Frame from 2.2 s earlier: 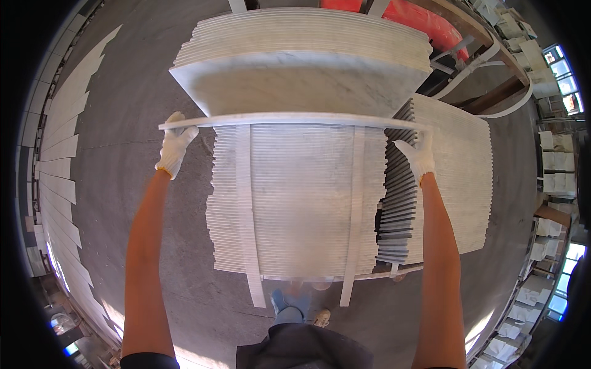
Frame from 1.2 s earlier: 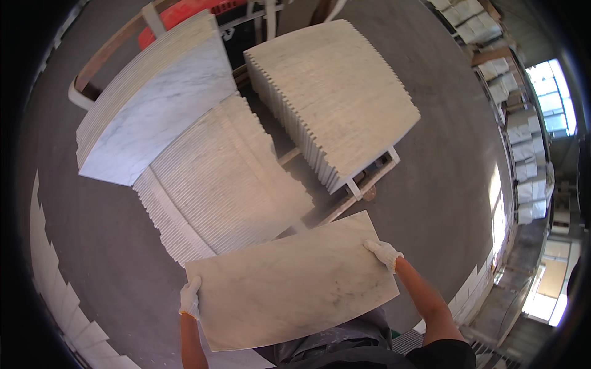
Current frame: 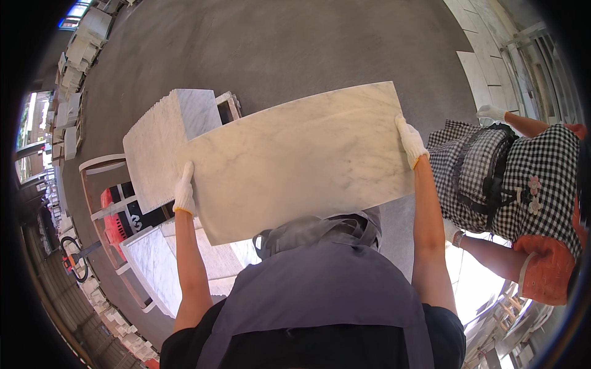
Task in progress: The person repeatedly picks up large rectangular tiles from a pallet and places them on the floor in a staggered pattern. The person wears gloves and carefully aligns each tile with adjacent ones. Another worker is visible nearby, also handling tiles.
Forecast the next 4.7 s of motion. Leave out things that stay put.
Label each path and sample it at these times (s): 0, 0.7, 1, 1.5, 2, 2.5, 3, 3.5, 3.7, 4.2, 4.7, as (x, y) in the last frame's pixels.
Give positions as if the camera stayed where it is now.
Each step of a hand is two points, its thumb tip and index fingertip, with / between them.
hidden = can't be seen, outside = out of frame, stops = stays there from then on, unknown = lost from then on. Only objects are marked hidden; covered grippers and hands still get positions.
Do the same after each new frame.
white marble tile with faint veins: (303, 161) (293, 126) (289, 91) (312, 46) (339, 8) outside outside outside outside outside outside
left hand: (191, 164)/(198, 165) (193, 106)/(201, 109) (184, 95)/(191, 96) (200, 44)/(205, 55) outside/(229, 9) outside outside outside outside outside outside
right hand: (399, 117)/(396, 125) (401, 106)/(404, 112) (379, 67)/(383, 80) (393, 28)/(396, 46) (416, 9)/(415, 24) (442, 1)/(438, 11) outside outside outside outside outside

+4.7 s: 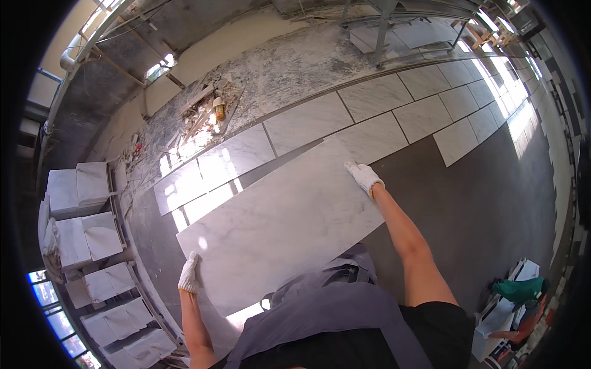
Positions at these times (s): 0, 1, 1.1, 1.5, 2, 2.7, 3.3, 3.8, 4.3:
white marble tile with faint veins: (277, 226) (286, 185) (287, 180) (304, 165) (311, 160) (298, 147) (308, 137) (314, 134) (314, 133)
left hand: (192, 251)/(201, 254) (187, 227)/(196, 227) (183, 227)/(191, 233) (233, 221)/(234, 212) (271, 197)/(271, 195) (247, 174)/(242, 177) (265, 141)/(256, 148) (272, 137)/(263, 144) (274, 135)/(264, 142)
right hand: (347, 164)/(355, 171) (332, 201)/(337, 212) (326, 197)/(332, 208) (309, 204)/(321, 206) (294, 219)/(285, 221) (287, 224)/(282, 223) (296, 207)/(290, 209) (299, 203)/(297, 202) (297, 201)/(295, 200)

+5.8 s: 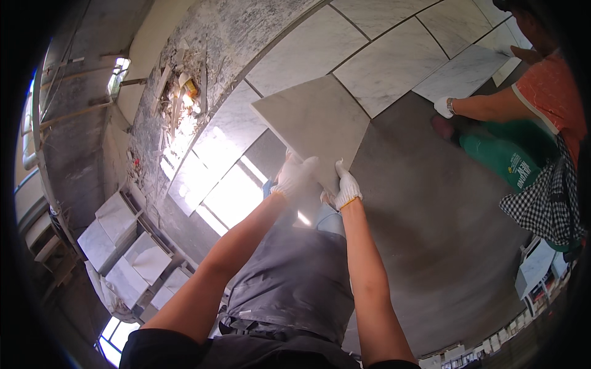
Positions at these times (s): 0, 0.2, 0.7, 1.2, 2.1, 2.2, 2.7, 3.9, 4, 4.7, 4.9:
white marble tile with faint veins: (316, 125) (311, 134) (319, 141) (335, 139) (310, 128) (310, 128) (310, 128) hidden hidden hidden hidden
left hand: (317, 160)/(309, 155) (298, 168)/(297, 167) (293, 184)/(294, 185) (303, 179)/(300, 181) (286, 212)/(289, 212) (263, 210)/(265, 203) (222, 148)/(225, 145) (469, 149)/(466, 147) (473, 157)/(470, 155) (491, 169)/(487, 165) (498, 168)/(494, 164)
right hand: (340, 161)/(332, 167) (338, 187)/(344, 184) (353, 260)/(372, 245) (371, 271)/(390, 252) (345, 227)/(365, 220) (321, 225)/(339, 219) (338, 256)/(338, 256) (382, 226)/(377, 221) (376, 226)/(370, 218) (424, 293)/(422, 289) (492, 254)/(491, 249)

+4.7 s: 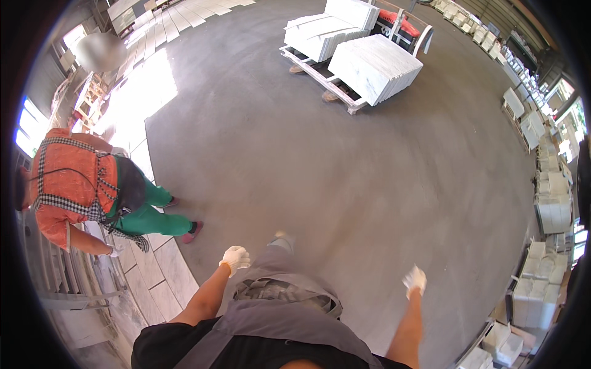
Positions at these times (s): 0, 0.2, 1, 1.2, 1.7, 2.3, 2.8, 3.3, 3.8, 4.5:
white marble tile with dark gray veins: (356, 77) (356, 77) (356, 77) (356, 77) (356, 77) (353, 77) (351, 77) (344, 80) (336, 90) (344, 78)
left hand: (243, 249)/(245, 249) (247, 231)/(248, 232) (281, 144)/(281, 146) (280, 125)/(280, 127) (305, 89)/(301, 93) (326, 55)/(314, 55) (324, 55)/(312, 56) (309, 50)/(304, 55) (297, 60)/(298, 63) (316, 46)/(315, 50)
right hand: (418, 264)/(414, 266) (347, 202)/(344, 202) (367, 222)/(371, 222) (372, 170)/(372, 172) (365, 133)/(367, 143) (391, 114)/(392, 130) (390, 120)/(390, 132) (369, 136)/(380, 143) (370, 140)/(369, 142) (369, 132)/(366, 143)

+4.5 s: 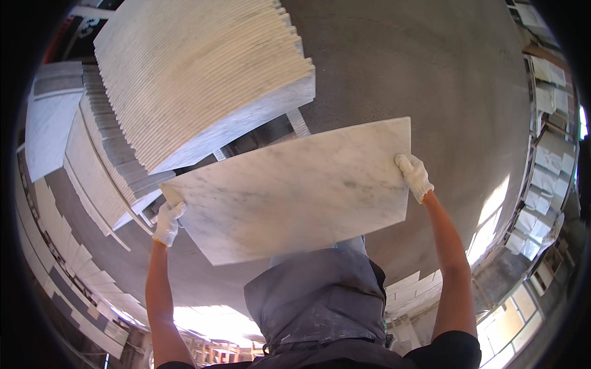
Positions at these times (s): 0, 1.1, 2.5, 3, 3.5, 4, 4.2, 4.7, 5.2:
white marble tile with dark gray veins: (295, 191) (417, 151) (486, 207) (478, 213) (471, 212) (459, 232) (450, 239) (432, 226) (407, 254)
left hand: (183, 205)/(185, 197) (361, 1)/(352, 4) (526, 141)/(515, 129) (515, 173)/(510, 156) (502, 187)/(503, 169) (492, 217)/(495, 200) (486, 226)/(489, 210) (472, 240)/(477, 226) (437, 258)/(440, 246)
right hand: (395, 163)/(396, 160) (434, 217)/(422, 215) (455, 253)/(438, 251) (439, 254)/(423, 250) (423, 250)/(406, 244) (401, 262)/(386, 252) (392, 266)/(378, 255) unknown

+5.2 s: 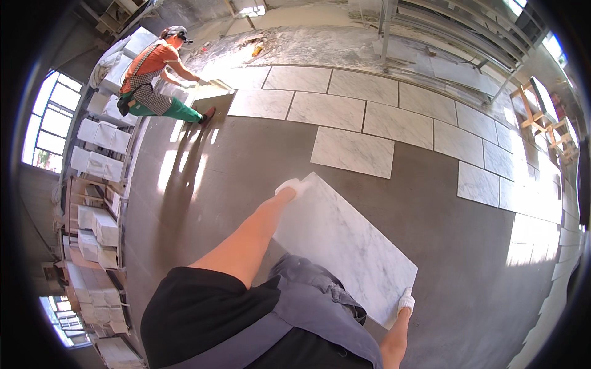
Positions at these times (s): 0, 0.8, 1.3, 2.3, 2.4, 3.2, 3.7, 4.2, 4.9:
white marble tile with dark gray veins: (344, 244) (348, 251) (351, 248) (366, 226) (377, 228) (429, 243) (457, 247) (481, 261) (484, 269)
left hand: (308, 186)/(297, 189) (278, 219)/(266, 227) (278, 219)/(266, 227) (334, 150)/(318, 150) (355, 149)/(339, 147) (426, 167)/(408, 161) (451, 176)/(434, 169) (456, 208)/(436, 208) (464, 251)/(450, 263)
right hand: (411, 288)/(403, 298) (426, 241)/(428, 250) (427, 234)/(429, 245) (420, 271)/(412, 282) (419, 282)/(408, 292) (450, 294)/(439, 304) (477, 294)/(465, 305) (506, 274)/(499, 284) (500, 259)/(498, 265)

